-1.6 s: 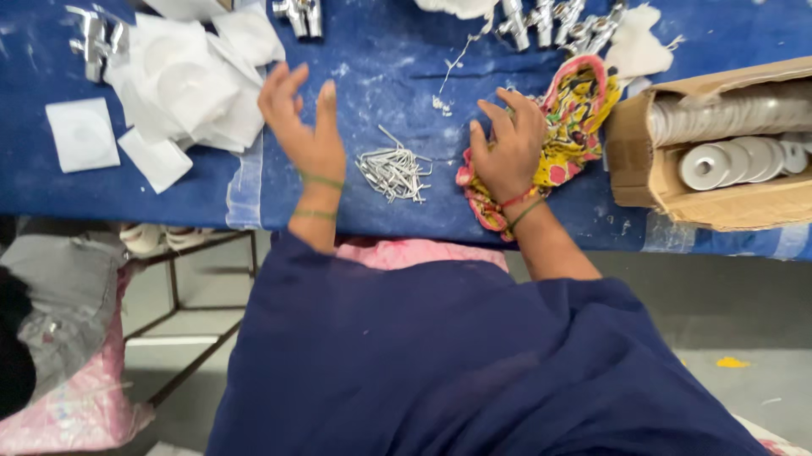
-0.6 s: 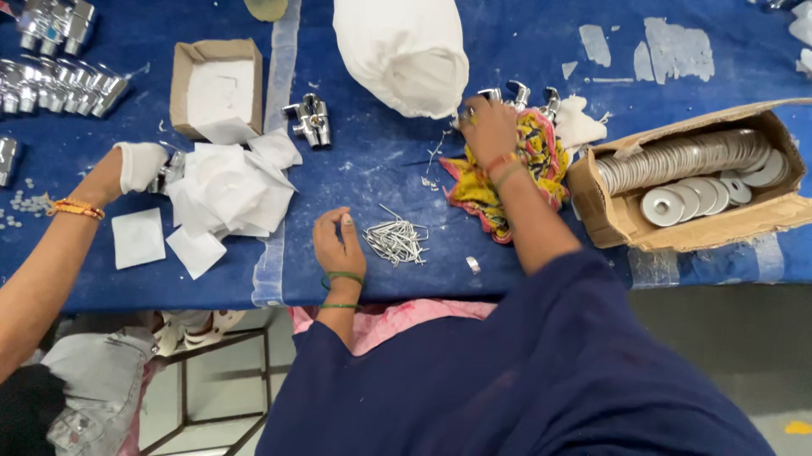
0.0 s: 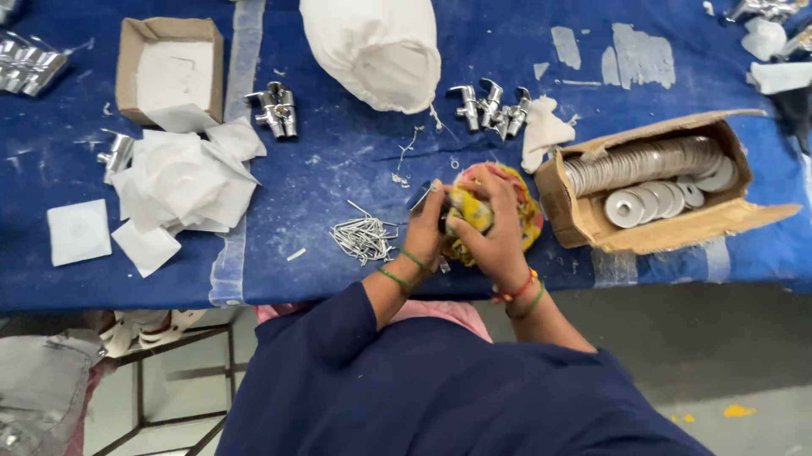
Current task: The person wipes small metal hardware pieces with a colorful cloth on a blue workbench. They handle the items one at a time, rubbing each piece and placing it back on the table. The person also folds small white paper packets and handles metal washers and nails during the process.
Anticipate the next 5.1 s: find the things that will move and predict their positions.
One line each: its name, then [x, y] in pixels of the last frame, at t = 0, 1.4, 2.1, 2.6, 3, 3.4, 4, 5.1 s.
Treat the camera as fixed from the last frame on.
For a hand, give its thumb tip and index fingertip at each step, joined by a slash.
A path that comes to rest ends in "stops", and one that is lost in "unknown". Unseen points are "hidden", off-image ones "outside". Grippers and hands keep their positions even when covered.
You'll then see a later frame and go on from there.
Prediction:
colorful patterned cloth: [492, 209] [503, 203] [500, 207] [495, 211] [488, 234] [483, 242] [479, 240] [456, 195]
chrome angle valve: [444, 215] [462, 224] [446, 212] [444, 205] [452, 211] [445, 212] [449, 197] [480, 257]
left hand: [440, 184]/[456, 186] [450, 191]/[465, 177] [450, 199]/[444, 181] [419, 191]/[435, 171] [434, 194]/[467, 178] [409, 191]/[470, 184] [460, 192]/[466, 204] [475, 267]/[473, 262]
right hand: [456, 220]/[475, 177] [546, 152]/[539, 141] [456, 212]/[453, 198] [454, 214]/[455, 199] [467, 198]/[454, 221] [461, 206]/[443, 222] [470, 199]/[447, 208] [462, 218]/[452, 217]

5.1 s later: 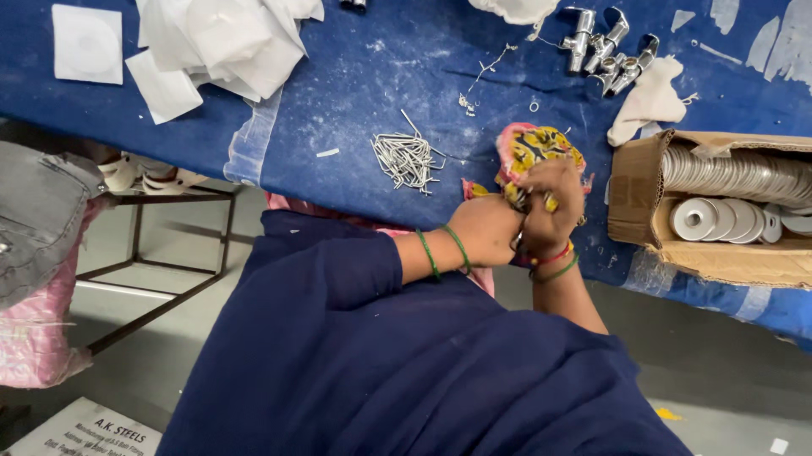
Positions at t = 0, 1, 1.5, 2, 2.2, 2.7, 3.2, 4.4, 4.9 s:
colorful patterned cloth: [533, 162] [517, 159] [522, 174] [540, 181] [553, 188] [547, 184] [537, 171] [530, 190] [525, 185]
chrome angle valve: [520, 234] [417, 45] [464, 84] [508, 81] [519, 98] [573, 137] [505, 154] [491, 194] [411, 91]
left hand: [510, 242]/[509, 236] [410, 47]/[417, 28] [451, 76]/[458, 67] [491, 79]/[497, 67] [509, 91]/[516, 79] [547, 130]/[551, 104] [502, 117]/[528, 119] [522, 178]/[526, 176] [399, 75]/[428, 63]
right hand: [527, 189]/[518, 185] [544, 127]/[539, 123] [551, 139]/[549, 129] [570, 146]/[569, 146] [645, 152]/[652, 131] [587, 143]/[582, 134] [525, 136]/[507, 127] [550, 173]/[548, 158] [563, 154]/[569, 143]

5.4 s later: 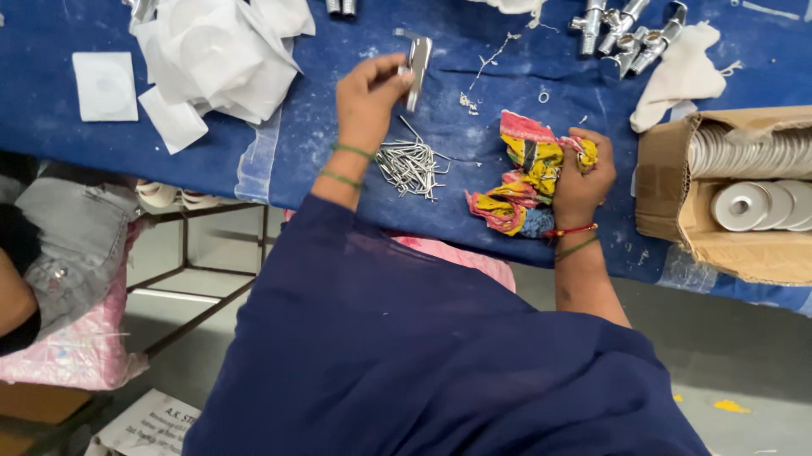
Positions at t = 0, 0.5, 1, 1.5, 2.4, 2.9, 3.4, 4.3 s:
colorful patterned cloth: [527, 177] [526, 177] [533, 164] [536, 181] [541, 202] [539, 210] [541, 207] [544, 206]
chrome angle valve: [416, 72] outside [374, 10] stops
chrome angle valve: [591, 27] [591, 27] [591, 27] [576, 89] [483, 191] [475, 200] [480, 190] [498, 182]
left hand: [408, 76]/[404, 57] outside [548, 44]/[547, 26] [550, 99]/[553, 90] [461, 165]/[505, 148] [444, 159]/[516, 160] [452, 159]/[517, 174] [502, 203]/[516, 187]
right hand: [568, 142]/[573, 134] [564, 146]/[572, 136] [570, 151]/[590, 127] [613, 149]/[614, 122] [505, 180]/[495, 161] [498, 180]/[474, 194] [487, 194]/[477, 198] [586, 184]/[593, 174]

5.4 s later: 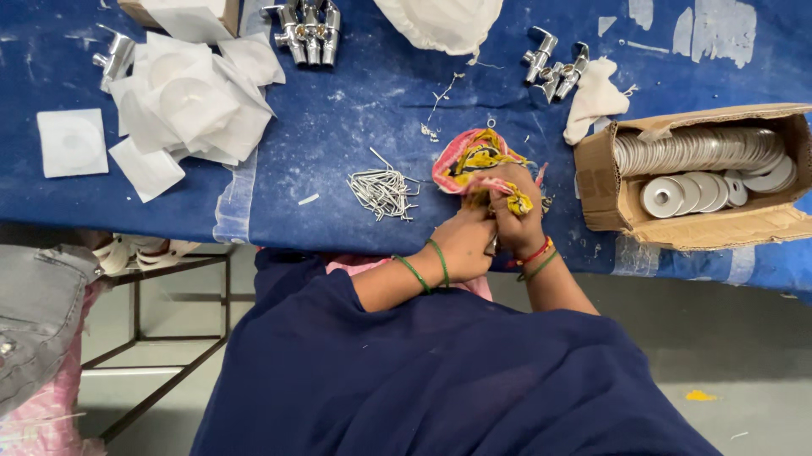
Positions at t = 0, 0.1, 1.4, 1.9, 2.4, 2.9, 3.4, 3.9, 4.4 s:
colorful patterned cloth: [482, 167] [489, 174] [477, 190] [477, 191] [467, 187] [484, 182] [497, 185] [487, 215] [443, 207]
chrome angle valve: [491, 241] [482, 231] [383, 128] [356, 92] [315, 46] [333, 48] stops
chrome angle valve: [551, 82] [551, 82] [551, 82] [551, 82] [551, 82] [551, 82] [560, 93] [368, 166] [413, 183]
left hand: [487, 248]/[495, 234] [492, 254]/[504, 227] [376, 134]/[376, 113] [358, 104]/[347, 86] [338, 30]/[310, 13] [520, 81]/[534, 73] [550, 95]/[541, 87] [314, 136]/[356, 144] [401, 160]/[430, 173]
right hand: [488, 191]/[473, 192] [477, 213]/[467, 206] [485, 158]/[488, 155] [488, 157]/[490, 155] [482, 157]/[484, 152] [488, 155]/[492, 150] [512, 155]/[523, 138] [551, 175]/[535, 160] [403, 194]/[404, 172]

